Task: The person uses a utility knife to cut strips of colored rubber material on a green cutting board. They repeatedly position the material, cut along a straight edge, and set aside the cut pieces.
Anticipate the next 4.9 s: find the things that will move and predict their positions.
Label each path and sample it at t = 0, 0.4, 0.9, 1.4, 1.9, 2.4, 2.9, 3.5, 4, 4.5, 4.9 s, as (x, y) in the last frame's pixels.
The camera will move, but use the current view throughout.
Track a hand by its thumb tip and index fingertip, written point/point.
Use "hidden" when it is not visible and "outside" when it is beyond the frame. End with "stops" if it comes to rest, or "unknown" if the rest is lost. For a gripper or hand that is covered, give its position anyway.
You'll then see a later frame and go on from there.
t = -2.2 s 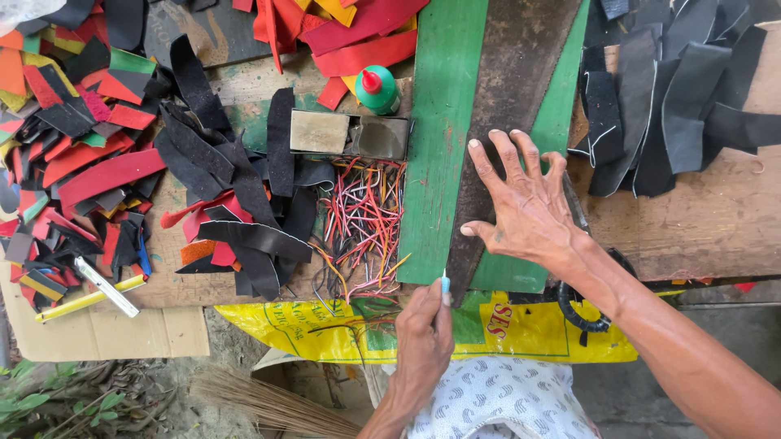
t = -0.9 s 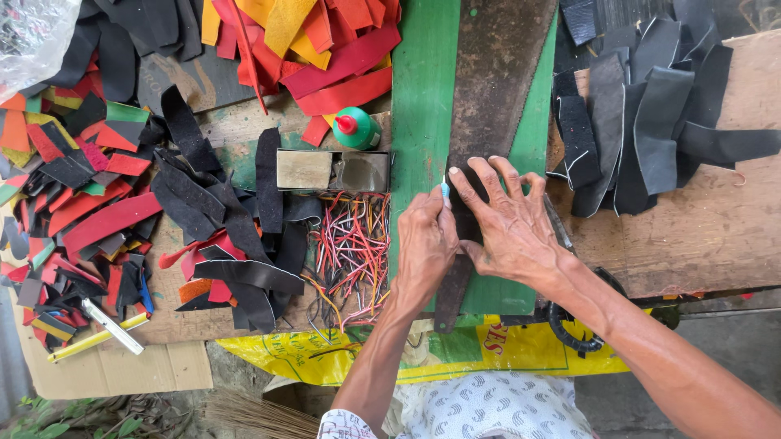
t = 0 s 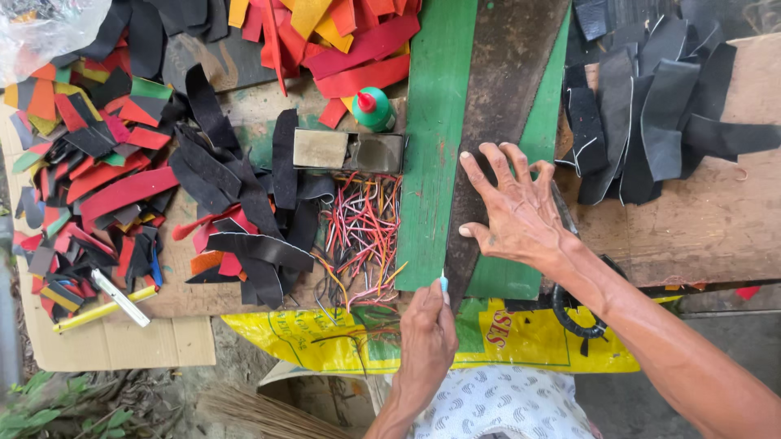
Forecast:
light blue utility knife: (444, 285) (420, 270) (428, 244) (412, 219) (448, 239) (448, 239) (447, 246) (425, 228) (408, 307) (324, 266) (358, 279)
rusty saw blade: (498, 116) (495, 117) (497, 114) (498, 113) (502, 115) (502, 117) (500, 120) (496, 116) (495, 116) (453, 115) (471, 109)
black rubber strip: hidden hidden hidden hidden hidden hidden hidden hidden hidden (467, 193) (510, 219)
thin white-edged rubber sliver: hidden hidden (453, 215) (453, 215) (460, 192) (457, 195) (454, 199) (427, 197) stops
left hand: (442, 295)/(448, 283) (424, 281)/(421, 265) (435, 245)/(430, 255) (423, 228)/(412, 205) (446, 254)/(449, 239) (449, 253)/(452, 239) (445, 260)/(450, 246) (436, 233)/(421, 200) (430, 305)/(412, 285) (349, 272)/(335, 249) (379, 281)/(371, 265)
right hand: (467, 234)/(466, 155) (463, 236)/(463, 158) (464, 231)/(466, 154) (464, 230)/(466, 153) (468, 234)/(459, 154) (468, 235)/(455, 154) (466, 232)/(455, 153) (462, 235)/(468, 143) (461, 234)/(488, 147) (483, 246)/(484, 213) (529, 262)/(534, 235)

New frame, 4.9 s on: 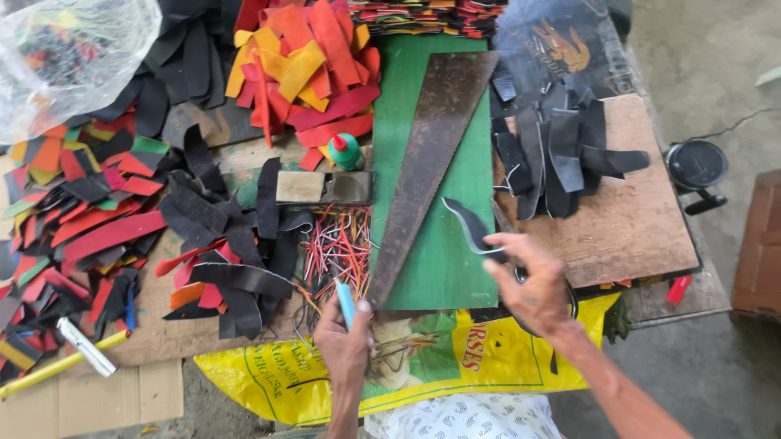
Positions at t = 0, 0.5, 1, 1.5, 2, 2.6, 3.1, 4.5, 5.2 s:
light blue utility knife: (345, 301) (372, 315) (278, 307) (236, 328) (420, 316) (402, 297) (386, 292) (412, 319) (413, 315)
rusty saw blade: (431, 152) (446, 153) (446, 153) (446, 153) (446, 153) (446, 153) (440, 141) (458, 166) (456, 165)
black rubber strip: (470, 228) (560, 71) (538, 78) stops
black rubber strip: (243, 278) (243, 278) (243, 278) (230, 315) (448, 258) (455, 241) (458, 246) (426, 229) hidden
left hand: (365, 300)/(357, 289) (384, 314)/(376, 303) (293, 300)/(291, 308) (244, 311)/(232, 311) (439, 318)/(430, 303) (422, 303)/(399, 291) (404, 300)/(387, 296) (425, 319)/(430, 321) (429, 310)/(434, 319)
right hand: (491, 264)/(491, 240) (574, 107)/(577, 94) (483, 204)/(480, 192) (436, 279)/(429, 265) (450, 263)/(438, 255) (475, 266)/(471, 232) (471, 284)/(464, 247) (441, 240)/(440, 203) (442, 235)/(439, 198)

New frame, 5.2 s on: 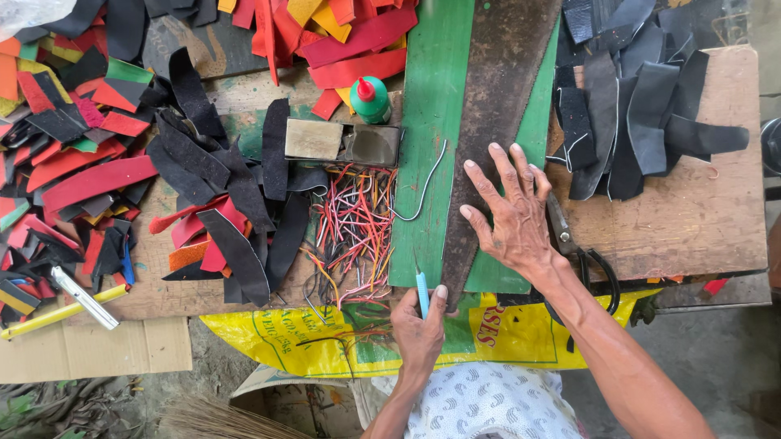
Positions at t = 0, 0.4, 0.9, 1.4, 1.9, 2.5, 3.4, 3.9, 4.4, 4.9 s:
light blue utility knife: (422, 291) (421, 292) (421, 292) (419, 291) (391, 280) (440, 234) (444, 226) (373, 189) (353, 172) (376, 188)
left hand: (441, 289)/(444, 296) (441, 289)/(443, 298) (439, 289)/(443, 298) (438, 287)/(443, 296) (400, 289)/(401, 277) (440, 246)/(442, 232) (445, 239)/(447, 225) (373, 189)/(386, 196) (360, 174)/(374, 198) (370, 193)/(381, 191)
right hand: (466, 208)/(468, 165) (464, 210)/(467, 165) (464, 215)/(464, 163) (454, 238)/(464, 164) (451, 231)/(461, 172) (461, 235)/(463, 167) (462, 237)/(460, 183) (458, 237)/(458, 185) (457, 231)/(458, 178) (454, 235)/(455, 169)

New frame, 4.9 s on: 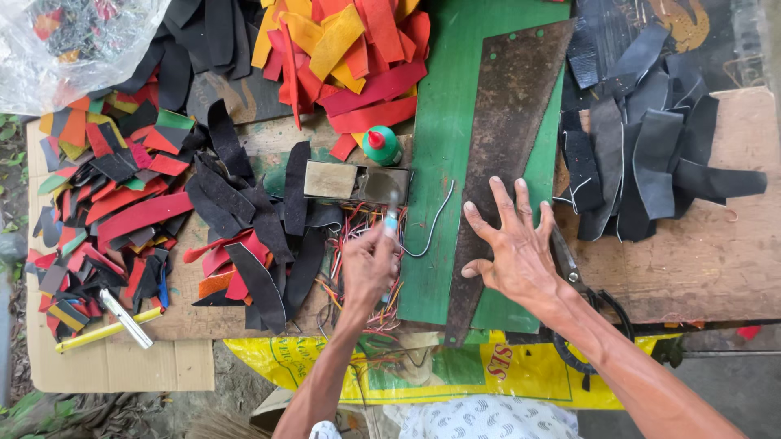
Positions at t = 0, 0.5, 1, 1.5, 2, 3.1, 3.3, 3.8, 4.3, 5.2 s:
light blue utility knife: (390, 224) (375, 221) (369, 213) (385, 214) (370, 212) (387, 213) (386, 212) (367, 200) (370, 198) (381, 212)
left hand: (385, 229)/(395, 228) (375, 226)/(384, 242) (374, 215)/(383, 237) (379, 214)/(390, 219) (375, 220)/(383, 238) (378, 220)/(378, 213) (378, 223)/(378, 209) (370, 219)/(368, 213) (370, 219)/(366, 205) (370, 223)/(374, 206)

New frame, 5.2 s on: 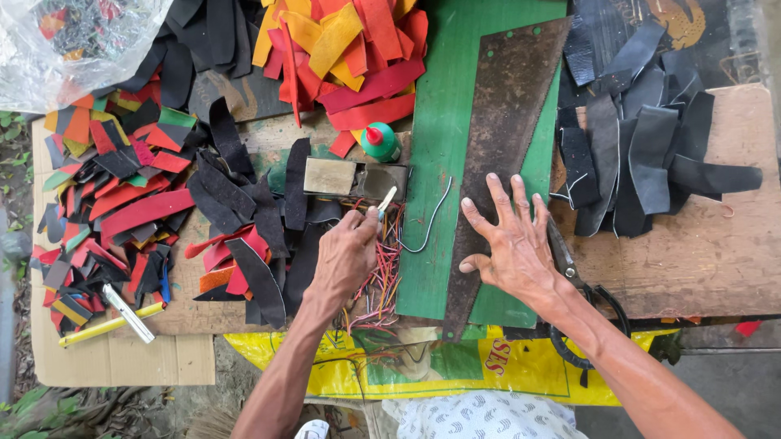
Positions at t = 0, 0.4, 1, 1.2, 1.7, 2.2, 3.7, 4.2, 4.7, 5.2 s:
light blue utility knife: (381, 212) (378, 216) (373, 219) (377, 222) (362, 214) (376, 222) (369, 206) (381, 219) (407, 331) (383, 307)
left hand: (369, 223)/(373, 207) (373, 229)/(380, 215) (369, 214)/(381, 236) (368, 219)/(380, 229) (364, 211)/(377, 234) (368, 215)/(379, 232) (372, 217)/(370, 222) (376, 219)/(387, 227) (402, 327)/(412, 343) (386, 322)/(388, 308)

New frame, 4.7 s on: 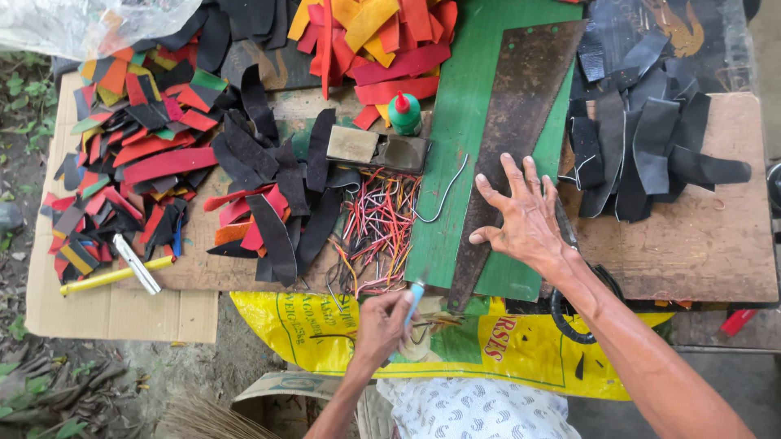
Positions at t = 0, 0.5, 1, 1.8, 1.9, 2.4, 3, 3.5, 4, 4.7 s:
light blue utility knife: (414, 300) (396, 269) (465, 229) (466, 228) (466, 229) (467, 238) (463, 253) (454, 295) (464, 232) (465, 233)
left hand: (410, 295)/(417, 313) (398, 282)/(401, 270) (465, 239)/(469, 230) (466, 237)/(466, 230) (465, 238)/(466, 231) (465, 245)/(465, 239) (462, 266)/(463, 255) (453, 309)/(454, 295) (463, 242)/(464, 231) (464, 245)/(466, 242)

